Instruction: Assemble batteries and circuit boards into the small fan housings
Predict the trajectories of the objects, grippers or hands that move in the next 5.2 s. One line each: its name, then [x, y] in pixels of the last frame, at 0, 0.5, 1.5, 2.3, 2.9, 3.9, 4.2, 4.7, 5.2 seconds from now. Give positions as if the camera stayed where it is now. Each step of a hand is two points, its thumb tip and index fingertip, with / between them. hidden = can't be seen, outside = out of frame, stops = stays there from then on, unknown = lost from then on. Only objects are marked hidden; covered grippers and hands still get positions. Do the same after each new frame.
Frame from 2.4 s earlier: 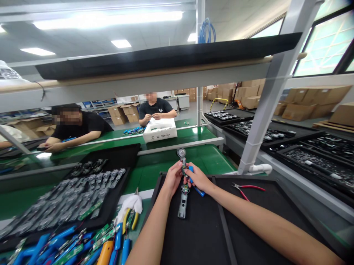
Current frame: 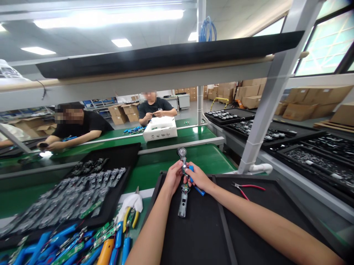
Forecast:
small fan assembly with grey bracket, circuit board and blue battery: [185, 173] [185, 173] [184, 173] [184, 173] [185, 173] [185, 173] [185, 173] [184, 173] [168, 182]
left hand: [183, 162]/[185, 161] [183, 162]/[186, 162] [182, 163]/[185, 159] [182, 163]/[186, 159] [182, 163]/[186, 159] [182, 163]/[185, 160] [182, 162]/[186, 160] [181, 163]/[185, 159] [79, 199]/[91, 190]
right hand: [184, 169]/[184, 170] [184, 169]/[184, 169] [184, 169]/[183, 168] [184, 171]/[183, 168] [184, 169]/[184, 169] [184, 170]/[184, 170] [184, 170]/[184, 170] [182, 170]/[183, 169] [179, 176]/[185, 179]

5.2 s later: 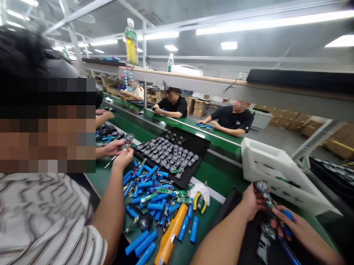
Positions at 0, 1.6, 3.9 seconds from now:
small fan assembly with grey bracket, circuit board and blue battery: [271, 211] [271, 224] [293, 224]
right hand: [271, 210]/[273, 218] [277, 206]/[273, 206] unknown

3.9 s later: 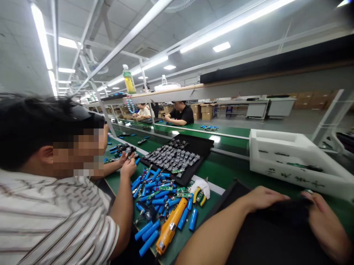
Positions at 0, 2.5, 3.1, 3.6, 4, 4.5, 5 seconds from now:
small fan assembly with grey bracket, circuit board and blue battery: [293, 206] [268, 198] [264, 190] stops
left hand: [287, 200]/[287, 204] [270, 178]/[270, 174] [259, 169]/[273, 179] [259, 170]/[276, 183] [261, 171]/[278, 185] [261, 171]/[279, 185] unknown

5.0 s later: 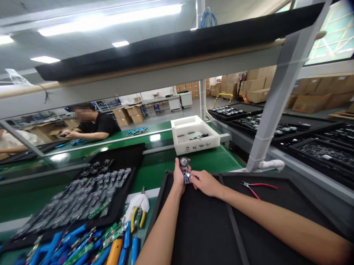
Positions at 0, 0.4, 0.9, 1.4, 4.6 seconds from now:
small fan assembly with grey bracket, circuit board and blue battery: [186, 172] [186, 171] [186, 172] [185, 171] [188, 200]

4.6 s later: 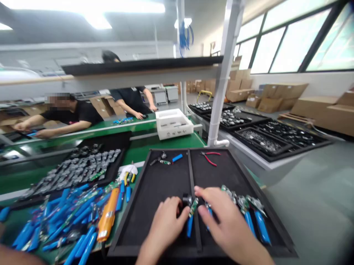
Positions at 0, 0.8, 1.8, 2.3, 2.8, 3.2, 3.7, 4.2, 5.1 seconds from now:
black round fan housing with circuit board and blue battery: [190, 206] [184, 207] [158, 186] [154, 197] [170, 197] [165, 193] [167, 193] [169, 191] [169, 191]
left hand: [186, 203]/[182, 208] [183, 223]/[180, 208] [155, 205]/[148, 191] [152, 210]/[146, 195] [168, 210]/[161, 194] [162, 205]/[156, 192] [164, 204]/[159, 190] [166, 201]/[165, 189] [165, 202]/[165, 188]
right hand: [208, 212]/[201, 194] [190, 209]/[185, 193] [183, 194]/[179, 184] [172, 215]/[169, 211] [168, 213]/[168, 218] [174, 211]/[176, 224] [175, 211]/[176, 226] [177, 209]/[174, 222] [176, 210]/[172, 222]

